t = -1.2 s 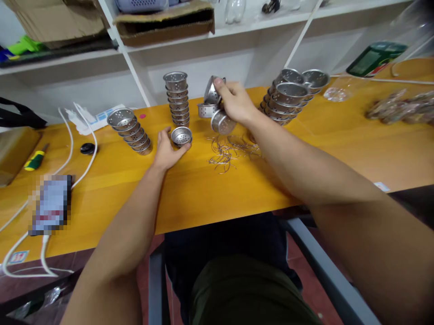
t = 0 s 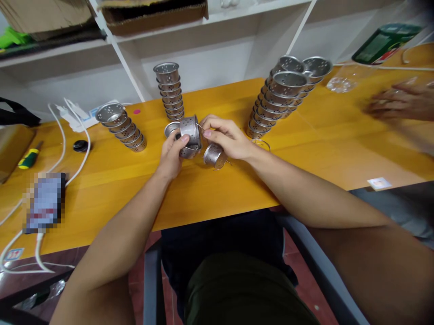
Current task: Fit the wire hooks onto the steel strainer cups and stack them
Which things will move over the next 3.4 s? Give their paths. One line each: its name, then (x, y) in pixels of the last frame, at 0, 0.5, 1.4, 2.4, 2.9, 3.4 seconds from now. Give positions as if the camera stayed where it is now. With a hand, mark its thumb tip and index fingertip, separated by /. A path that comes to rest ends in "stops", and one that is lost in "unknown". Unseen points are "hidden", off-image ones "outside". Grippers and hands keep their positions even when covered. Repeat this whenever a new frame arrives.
steel strainer cup: (190, 129) (193, 131) (158, 118) (169, 125) stops
steel strainer cup: (189, 150) (181, 142) (159, 140) (155, 137) (154, 137) (178, 140)
steel strainer cup: (214, 156) (218, 158) (220, 137) (207, 131) (201, 128) (206, 149)
left hand: (188, 133)/(191, 133) (200, 139)/(189, 120) (138, 114)/(164, 122) (131, 116)/(154, 122) (122, 117)/(150, 124) (161, 122)/(178, 131)
right hand: (199, 133)/(207, 141) (202, 135)/(210, 145) (201, 141)/(216, 139) unknown

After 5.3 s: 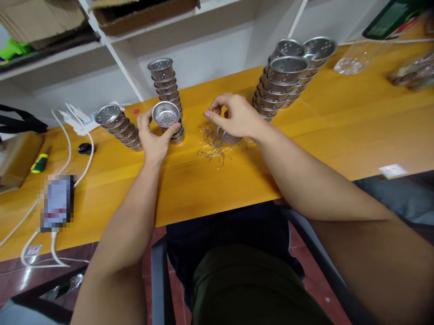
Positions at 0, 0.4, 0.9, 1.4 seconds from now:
steel strainer cup: (229, 136) (220, 135) (189, 137) (186, 134)
left hand: (179, 124)/(158, 112) (181, 125)/(160, 113) (192, 137)/(196, 125) (196, 152)/(187, 124)
right hand: (199, 116)/(206, 117) (195, 114)/(207, 118) (191, 126)/(178, 122) (188, 141)/(197, 137)

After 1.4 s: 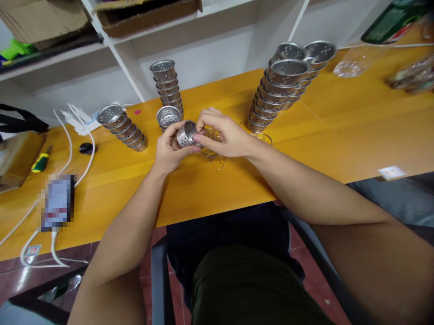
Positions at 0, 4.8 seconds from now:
steel strainer cup: (187, 135) (154, 104)
short stack of steel strainer cups: (170, 125) (160, 117)
left hand: (197, 153)/(188, 125) (166, 132)/(154, 125)
right hand: (189, 141)/(198, 137) (214, 121)/(221, 102)

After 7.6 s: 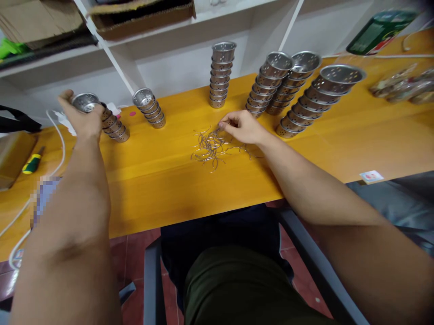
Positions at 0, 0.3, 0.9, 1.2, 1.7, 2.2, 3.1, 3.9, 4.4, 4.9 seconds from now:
steel strainer cup: hidden (69, 81) (183, 137) (181, 138) (185, 140) (193, 143) stops
thin wire hook: hidden hidden (229, 136) (230, 120) (204, 126) (203, 134) (200, 143) (198, 146) stops
right hand: (217, 127)/(219, 130) (223, 133)/(225, 133) (237, 148)/(239, 146) (227, 124)/(228, 121) (195, 126)/(202, 125) (192, 136)/(199, 137) (193, 147)/(200, 144) (197, 156)/(202, 147) stops

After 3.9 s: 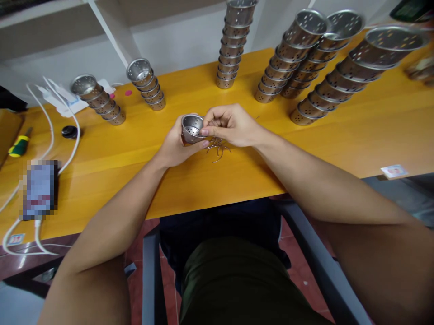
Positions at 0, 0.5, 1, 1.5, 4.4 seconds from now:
steel strainer cup: (193, 128) (193, 128) (193, 129) (187, 123) (118, 137)
steel strainer cup: (84, 87) (84, 87) (84, 87) (84, 87) (197, 117)
thin wire hook: (201, 131) (201, 131) (201, 132) (200, 116) hidden
left hand: (208, 147)/(198, 119) (208, 147)/(199, 119) (206, 149)/(200, 119) (205, 137)/(190, 106) (208, 136)/(194, 103)
right hand: (200, 142)/(205, 132) (200, 142)/(206, 132) (200, 143)/(205, 134) (201, 125)/(196, 113) unknown

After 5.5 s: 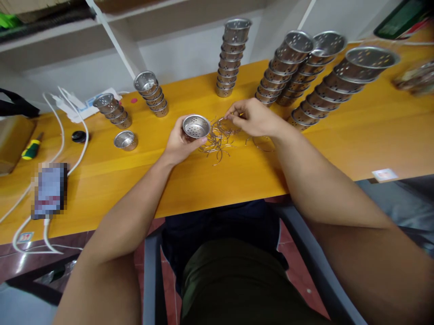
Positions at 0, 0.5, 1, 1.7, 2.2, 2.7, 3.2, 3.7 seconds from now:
steel strainer cup: (196, 128) (200, 131) (203, 131) (199, 135) (198, 133) (194, 129) (192, 127) (114, 128)
thin wire hook: (221, 119) (209, 118) (209, 125) (209, 135) (206, 136) (203, 125) hidden hidden
left hand: (205, 144)/(194, 119) (209, 146)/(199, 122) (216, 151)/(201, 120) (213, 152)/(203, 125) (213, 148)/(202, 124) (206, 142)/(194, 116) (204, 141)/(190, 114) (134, 140)/(111, 122)
right hand: (222, 121)/(222, 121) (201, 119)/(205, 122) (201, 121)/(201, 119) (207, 145)/(211, 135) (206, 147)/(209, 137) (206, 134)/(200, 127) (204, 141)/(195, 124) (212, 117)/(209, 108)

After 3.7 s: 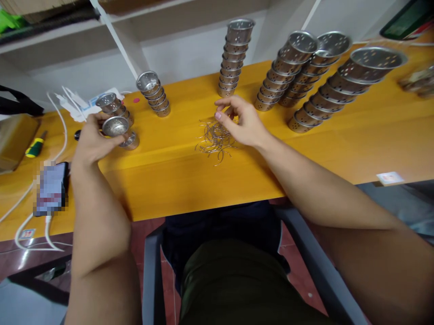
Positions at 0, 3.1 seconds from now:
left hand: (136, 140)/(114, 121) (125, 116)/(107, 103)

